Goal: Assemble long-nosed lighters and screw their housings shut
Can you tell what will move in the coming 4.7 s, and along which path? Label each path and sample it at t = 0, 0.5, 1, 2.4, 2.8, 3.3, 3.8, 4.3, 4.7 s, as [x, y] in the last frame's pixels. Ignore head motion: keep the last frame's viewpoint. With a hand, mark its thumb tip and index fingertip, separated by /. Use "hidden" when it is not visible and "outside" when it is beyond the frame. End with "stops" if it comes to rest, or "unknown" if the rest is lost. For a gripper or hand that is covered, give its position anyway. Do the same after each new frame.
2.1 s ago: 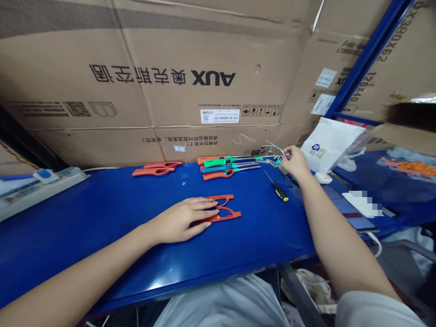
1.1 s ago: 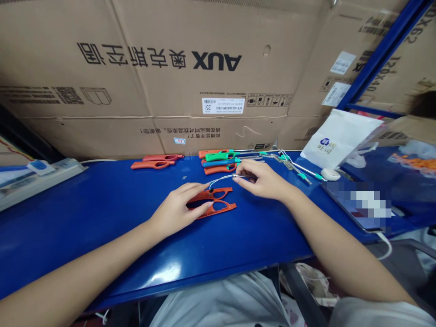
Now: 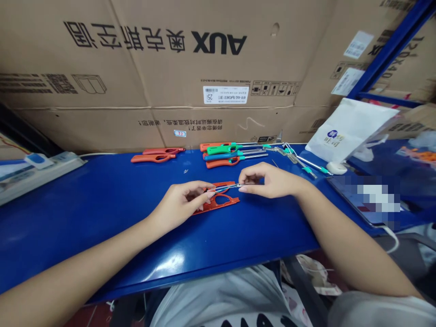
metal nozzle tube with wires: [237, 186] [238, 191] [239, 199] [235, 202] stops
left hand: [215, 192]/[215, 189] [210, 197]/[214, 193] [213, 202]/[219, 199] stops
right hand: [239, 192]/[243, 191] [244, 195]/[243, 197] [244, 203]/[246, 200] [239, 200]/[247, 203] [238, 203]/[242, 201] [238, 204]/[244, 201] [235, 204]/[239, 203] stops

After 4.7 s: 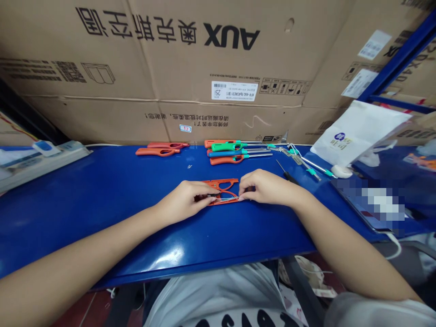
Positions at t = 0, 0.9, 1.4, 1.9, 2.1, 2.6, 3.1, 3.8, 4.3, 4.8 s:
metal nozzle tube with wires: [236, 199] [237, 201] [239, 201] [238, 201] [237, 201] [236, 203] [235, 202] [228, 201] [227, 200] [225, 201]
left hand: [215, 198]/[223, 195] [217, 206]/[222, 196] [217, 206]/[222, 195] [216, 205]/[223, 196] [216, 206]/[222, 196] [217, 208]/[223, 199] [217, 208]/[221, 200] [215, 207]/[219, 201] [215, 207]/[219, 200] [209, 203]/[218, 198]
right hand: [240, 199]/[242, 201] [240, 202]/[241, 202] [243, 204]/[243, 202] [241, 202]/[241, 204] [243, 201]/[242, 205] [238, 206]/[243, 202] [238, 206]/[241, 202] [237, 199]/[233, 202] [239, 200]/[235, 204] [229, 206]/[236, 208]

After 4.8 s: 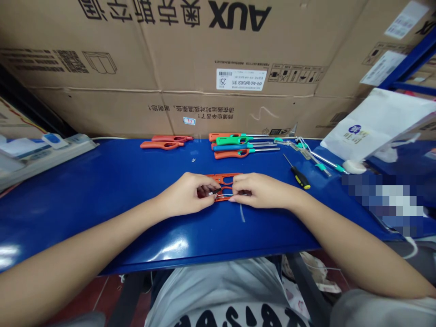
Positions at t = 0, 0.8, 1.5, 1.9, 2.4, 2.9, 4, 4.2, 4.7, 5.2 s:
metal nozzle tube with wires: [229, 195] [230, 197] [231, 197] [229, 196] [226, 192] [281, 191] [282, 192] [283, 192] stops
left hand: [213, 197]/[221, 192] [216, 192]/[220, 191] [218, 193]/[216, 192] [217, 191]/[217, 190] [219, 188]/[220, 188] [219, 191]/[218, 188] [217, 197]/[223, 183] stops
right hand: [233, 201]/[241, 202] [235, 200]/[231, 197] [236, 199]/[232, 200] [235, 195]/[231, 200] [227, 193]/[223, 187] [225, 189]/[219, 189] [227, 188]/[224, 188] [228, 188]/[224, 188] [227, 189]/[218, 188] [228, 189]/[219, 189]

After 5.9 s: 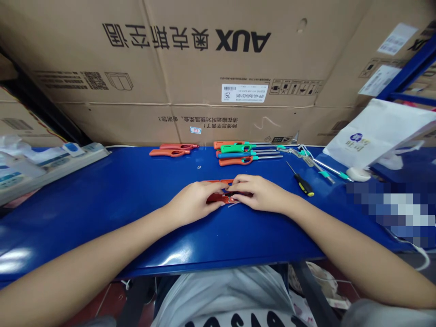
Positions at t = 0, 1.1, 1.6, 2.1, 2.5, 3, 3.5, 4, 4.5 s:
orange lighter housing half: [218, 198] [230, 198] [230, 198] [230, 198] [229, 200] [229, 199] [227, 199] [221, 204] [221, 204]
green plastic trigger: hidden hidden hidden [301, 148] [268, 160] [266, 180] [250, 183] [234, 200] [234, 200]
left hand: [223, 203]/[232, 190] [223, 203]/[232, 200] [223, 203]/[233, 201] [223, 203]/[233, 201] [221, 202]/[232, 198] [218, 199]/[231, 191] [222, 204]/[225, 198] stops
right hand: [235, 195]/[227, 193] [300, 157]/[299, 151] [303, 160]/[297, 153] [298, 148]/[298, 147] [265, 163]/[265, 159] [261, 165]/[268, 170] [251, 189]/[257, 187] [242, 201]/[243, 204] [242, 203]/[245, 204]

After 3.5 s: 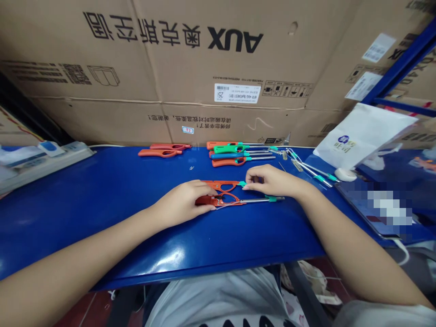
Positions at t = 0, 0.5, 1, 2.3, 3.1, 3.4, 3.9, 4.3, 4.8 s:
orange lighter housing half: [219, 201] [213, 206] stops
metal nozzle tube with wires: [256, 200] hidden hidden hidden hidden hidden [239, 203] stops
green plastic trigger: [243, 184] [226, 202] [226, 202] [223, 204] [224, 203] [221, 205] stops
right hand: [243, 190]/[250, 188] [235, 203]/[235, 206] [235, 204]/[237, 206] [232, 207]/[233, 211] [229, 209]/[226, 196] [225, 211]/[220, 198] [233, 211]/[226, 199] [232, 213]/[226, 211] [235, 207]/[232, 210]

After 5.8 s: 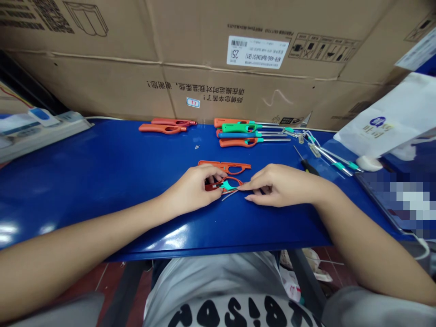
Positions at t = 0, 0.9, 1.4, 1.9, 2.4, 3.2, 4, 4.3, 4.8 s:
metal nozzle tube with wires: hidden [267, 182] [268, 182] [268, 183] [289, 180] hidden hidden hidden hidden
green plastic trigger: [227, 185] [234, 187] stops
small piezo igniter: hidden hidden [308, 147] [259, 144] [225, 169] [224, 177] [228, 179] stops
left hand: [221, 189]/[229, 180] [218, 194]/[233, 182] [218, 195]/[229, 188] [222, 191]/[235, 185] [230, 176]/[231, 176] [224, 178]/[225, 178] [227, 174]/[226, 184] [229, 180]/[232, 184] [227, 175]/[230, 180]
right hand: [250, 199]/[240, 200] [305, 149]/[312, 137] [306, 154]/[312, 142] [262, 154]/[263, 143] [227, 185]/[227, 178] [233, 184]/[234, 182] [229, 182]/[234, 183] [228, 181]/[237, 186] [236, 184]/[237, 176]

